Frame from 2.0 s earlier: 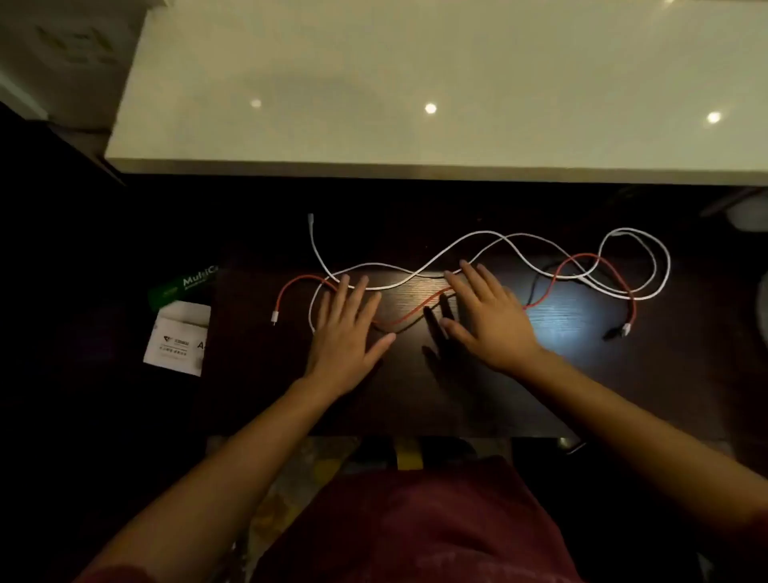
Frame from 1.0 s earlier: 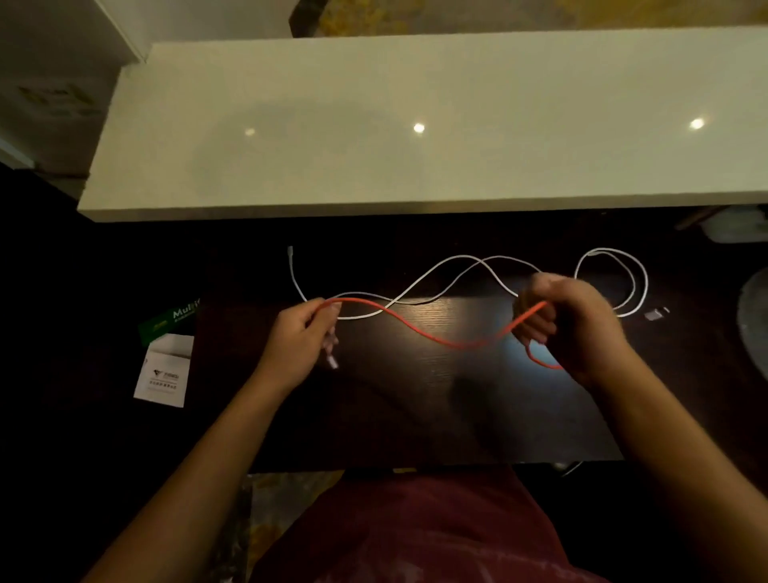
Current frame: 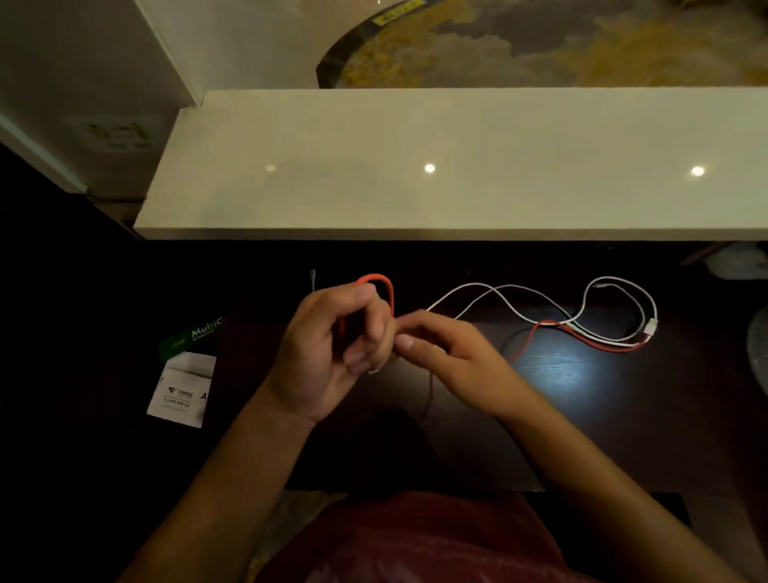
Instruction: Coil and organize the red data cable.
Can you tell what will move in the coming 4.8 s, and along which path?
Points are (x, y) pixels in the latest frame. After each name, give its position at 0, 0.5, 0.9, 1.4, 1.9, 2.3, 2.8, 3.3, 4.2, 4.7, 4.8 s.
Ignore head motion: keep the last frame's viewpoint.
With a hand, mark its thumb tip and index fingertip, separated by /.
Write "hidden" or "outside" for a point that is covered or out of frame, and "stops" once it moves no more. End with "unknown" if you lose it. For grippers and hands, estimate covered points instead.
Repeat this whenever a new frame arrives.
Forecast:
red data cable: (391, 307) (366, 354) (341, 334) (348, 333) (358, 312) (342, 274) (321, 290) (308, 300) (309, 303) (252, 260) (252, 264)
left hand: (378, 294)/(379, 337) (264, 260)/(283, 207) (368, 348)/(386, 300) (342, 307)/(353, 311) (397, 370)/(438, 374) (285, 232)/(313, 173) (362, 300)/(386, 260) (344, 290)/(360, 271) (357, 321)/(406, 261) (276, 221)/(255, 145) (277, 224)/(257, 153)
right hand: (399, 342)/(386, 331) (393, 364)/(404, 387) (370, 345)/(369, 375) (383, 372)/(362, 367) (390, 217)/(375, 246) (389, 292)/(403, 325) (381, 308)/(373, 327) (371, 353)/(351, 345) (358, 332)/(375, 362) (379, 341)/(371, 398) (339, 370)/(346, 420)

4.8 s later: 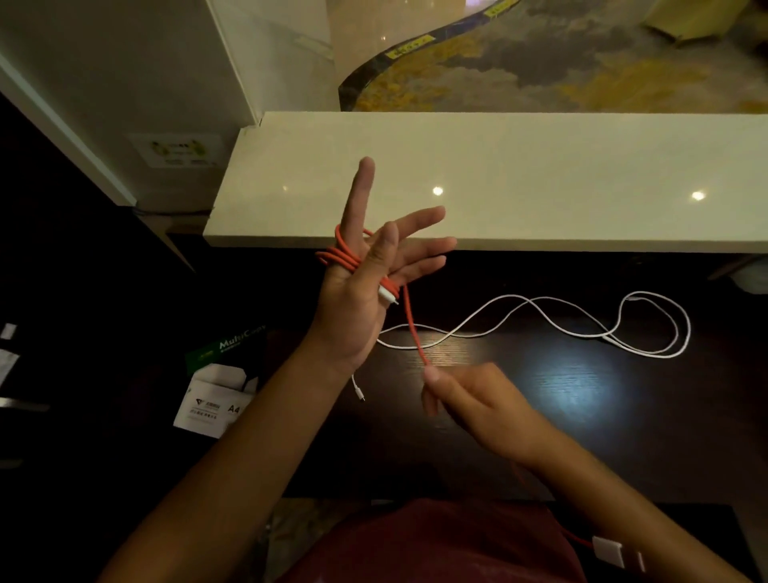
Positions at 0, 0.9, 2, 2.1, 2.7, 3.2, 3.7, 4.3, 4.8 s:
red data cable: (354, 262) (389, 318) (405, 274) (397, 264) (424, 292) (437, 317) (478, 300) (483, 288) (448, 287)
left hand: (390, 224)/(367, 162) (413, 351)/(444, 328) (445, 288)/(478, 262) (429, 277)/(460, 253) (453, 277)/(468, 356) (453, 262)/(473, 363) (435, 278)/(443, 286) (377, 249)/(390, 263) (441, 282)/(436, 270)
right hand: (426, 364)/(430, 414) (422, 369)/(416, 371) (425, 322)/(419, 353) (426, 333)/(417, 350) (457, 318)/(463, 303) (453, 282)/(459, 310) (500, 259)/(493, 263) (516, 250)/(497, 258) (473, 247)/(454, 255)

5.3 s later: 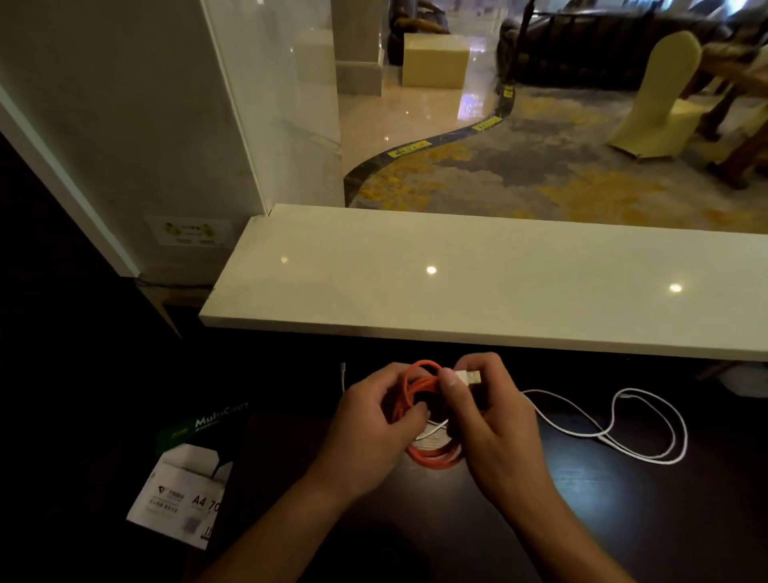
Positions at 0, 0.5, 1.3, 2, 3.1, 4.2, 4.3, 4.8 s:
red data cable: (428, 411) (432, 407) (445, 381) (442, 392) (432, 453) (432, 477) (430, 479) (430, 485)
left hand: (427, 403)/(438, 376) (423, 390)/(429, 391) (384, 340)/(380, 348) (415, 366)/(431, 351) (413, 427)/(415, 399) (401, 456)/(430, 466) (402, 459)/(434, 470) (410, 474)/(427, 479)
right hand: (445, 373)/(450, 382) (449, 376)/(446, 383) (447, 333)/(447, 340) (460, 337)/(455, 353) (424, 427)/(421, 422) (427, 424)/(425, 443) (426, 426)/(424, 446) (424, 433)/(433, 464)

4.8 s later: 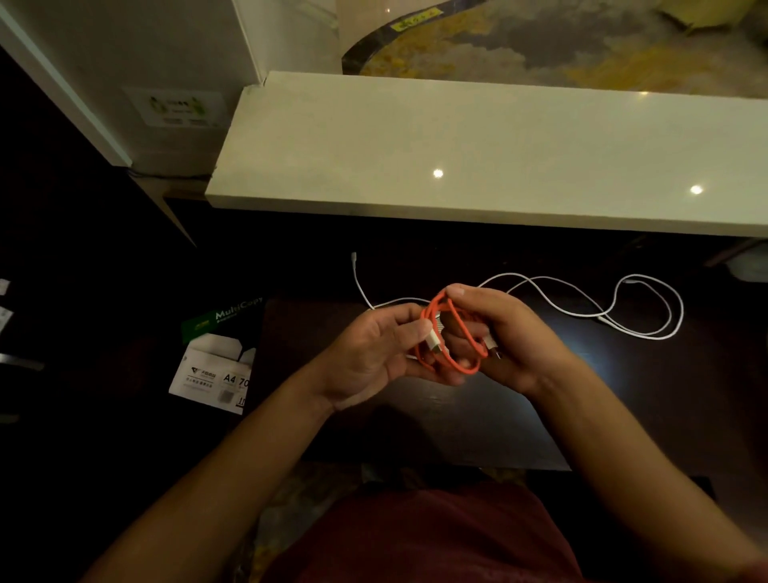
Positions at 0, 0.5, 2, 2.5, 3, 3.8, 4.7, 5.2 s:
red data cable: (449, 334) (453, 324) (427, 319) (420, 309) (418, 289) (430, 306) (426, 306) (412, 323)
left hand: (431, 323)/(443, 334) (441, 320)/(451, 318) (429, 331)/(435, 315) (416, 322)/(427, 311) (420, 310)/(438, 294) (412, 329)/(429, 310) (411, 307)/(419, 291) (412, 313)/(425, 311)
right hand: (444, 289)/(453, 314) (434, 312)/(433, 299) (425, 345)/(441, 348) (408, 343)/(420, 346) (417, 326)/(424, 324) (445, 300)/(441, 316) (409, 327)/(424, 296) (413, 310)/(417, 311)

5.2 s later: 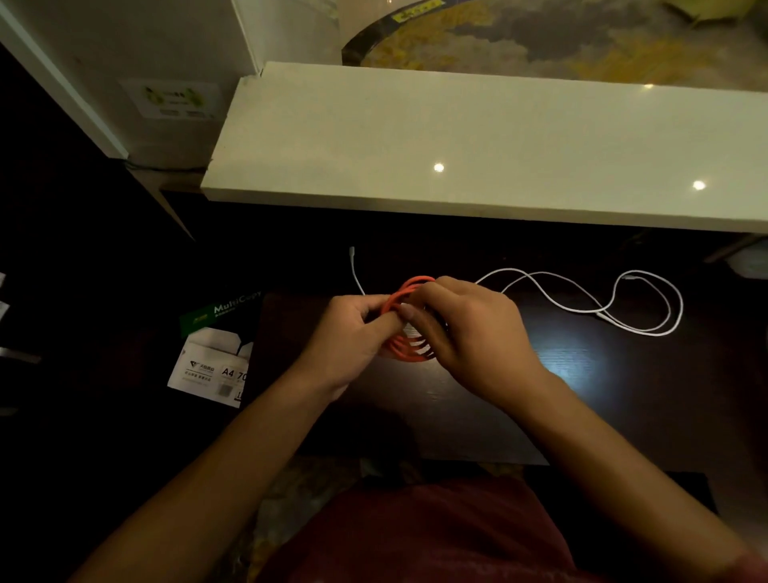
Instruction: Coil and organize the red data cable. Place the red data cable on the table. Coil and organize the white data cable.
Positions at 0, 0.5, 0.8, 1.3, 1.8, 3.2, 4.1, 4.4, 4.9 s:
red data cable: (408, 319) (406, 315) (408, 312) (414, 302) (363, 366) (301, 405) stops
thin white data cable: (516, 281) (516, 281) (516, 281) (516, 281) (516, 281) (516, 281) (581, 258) (624, 253) outside
left hand: (408, 308)/(421, 307) (400, 305)/(412, 297) (405, 306)/(411, 295) (378, 303)/(393, 291) (335, 367)/(335, 351) (258, 386)/(269, 373) (357, 327)/(358, 318) (371, 292)/(376, 297) (445, 213)/(461, 210)
right hand: (408, 305)/(413, 306) (409, 314)/(425, 308) (432, 288)/(431, 293) (439, 287)/(429, 304) (384, 348)/(375, 334) (332, 387)/(325, 368) (481, 327)/(482, 322) (499, 323)/(500, 324) (491, 261)/(488, 263)

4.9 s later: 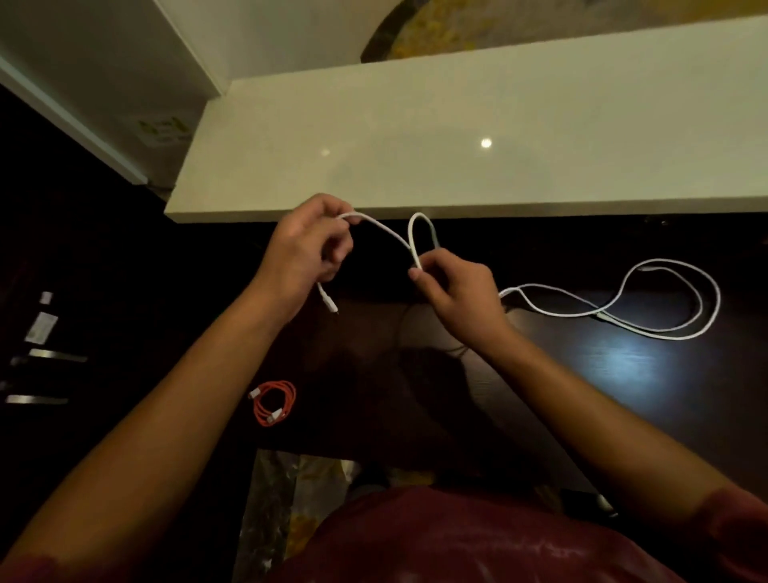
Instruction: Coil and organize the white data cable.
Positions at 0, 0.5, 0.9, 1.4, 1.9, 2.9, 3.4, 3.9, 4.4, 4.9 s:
thin white data cable: (402, 240) (476, 269) (480, 269) (497, 209) (527, 242) (564, 241) (528, 239) (582, 275) (683, 219) (735, 174)
thicker white data cable: (528, 301) (565, 305) (544, 354) stops
left hand: (339, 226)/(352, 222) (341, 178)/(348, 194) (399, 164)/(407, 193) (235, 96)/(252, 108) (427, 303)/(439, 317) (322, 157)/(340, 162) (311, 202)/(325, 205) (482, 239)/(480, 277) (600, 240)/(559, 312) (670, 379)/(680, 414)
right hand: (413, 269)/(415, 271) (577, 263)/(597, 238) (452, 244)/(442, 221) (531, 258)/(548, 293) (414, 251)/(435, 305) (729, 284)/(757, 345) (706, 245)/outside (645, 335)/(680, 302) outside/(739, 298) outside

